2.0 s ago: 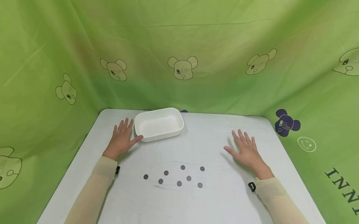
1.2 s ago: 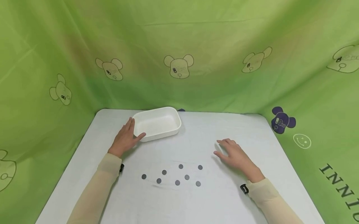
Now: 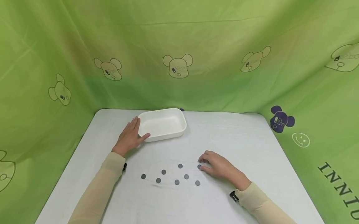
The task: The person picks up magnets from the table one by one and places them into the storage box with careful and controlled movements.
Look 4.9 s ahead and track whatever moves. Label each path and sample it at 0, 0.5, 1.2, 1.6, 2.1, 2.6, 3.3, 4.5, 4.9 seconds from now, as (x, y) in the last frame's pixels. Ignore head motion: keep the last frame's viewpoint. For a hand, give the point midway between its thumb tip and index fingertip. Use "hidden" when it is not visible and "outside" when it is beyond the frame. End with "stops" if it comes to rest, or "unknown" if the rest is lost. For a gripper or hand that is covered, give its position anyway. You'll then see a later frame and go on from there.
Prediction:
small dark round magnet: (200, 167) (200, 167) (200, 167) (200, 168) (200, 167) (199, 155) (196, 135) (186, 125) (186, 126)
right hand: (209, 165) (209, 166) (211, 167) (211, 168) (211, 167) (210, 156) (207, 135) (198, 125) (197, 125)

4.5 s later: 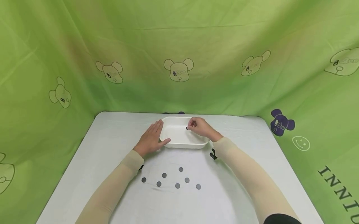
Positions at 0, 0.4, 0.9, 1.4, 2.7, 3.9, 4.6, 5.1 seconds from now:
right hand: (198, 128) (198, 128) (197, 130) (197, 130) (202, 131) (209, 168) (207, 183) (208, 184)

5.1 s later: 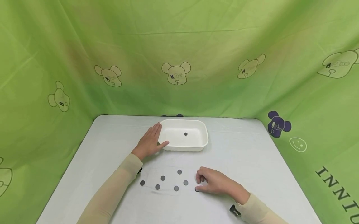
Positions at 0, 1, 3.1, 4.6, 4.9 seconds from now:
small dark round magnet: (197, 189) (196, 190) (193, 141) (189, 137) (189, 137)
right hand: (207, 186) (205, 190) (203, 141) (199, 136) (199, 137)

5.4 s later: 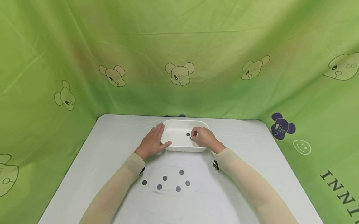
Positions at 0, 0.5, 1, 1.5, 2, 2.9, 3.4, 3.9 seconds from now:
right hand: (201, 138) (202, 138) (203, 138) (202, 137) (201, 139) (202, 149) (199, 165) (198, 176)

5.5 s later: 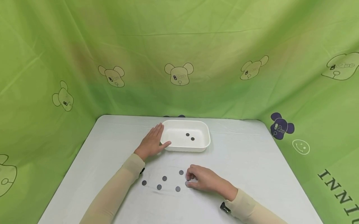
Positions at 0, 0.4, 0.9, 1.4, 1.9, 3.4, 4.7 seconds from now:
small dark round magnet: (187, 184) (187, 184) (186, 186) (186, 186) (188, 180) (194, 145) (191, 139)
right hand: (197, 183) (196, 184) (196, 185) (196, 185) (198, 180) (204, 145) (201, 139)

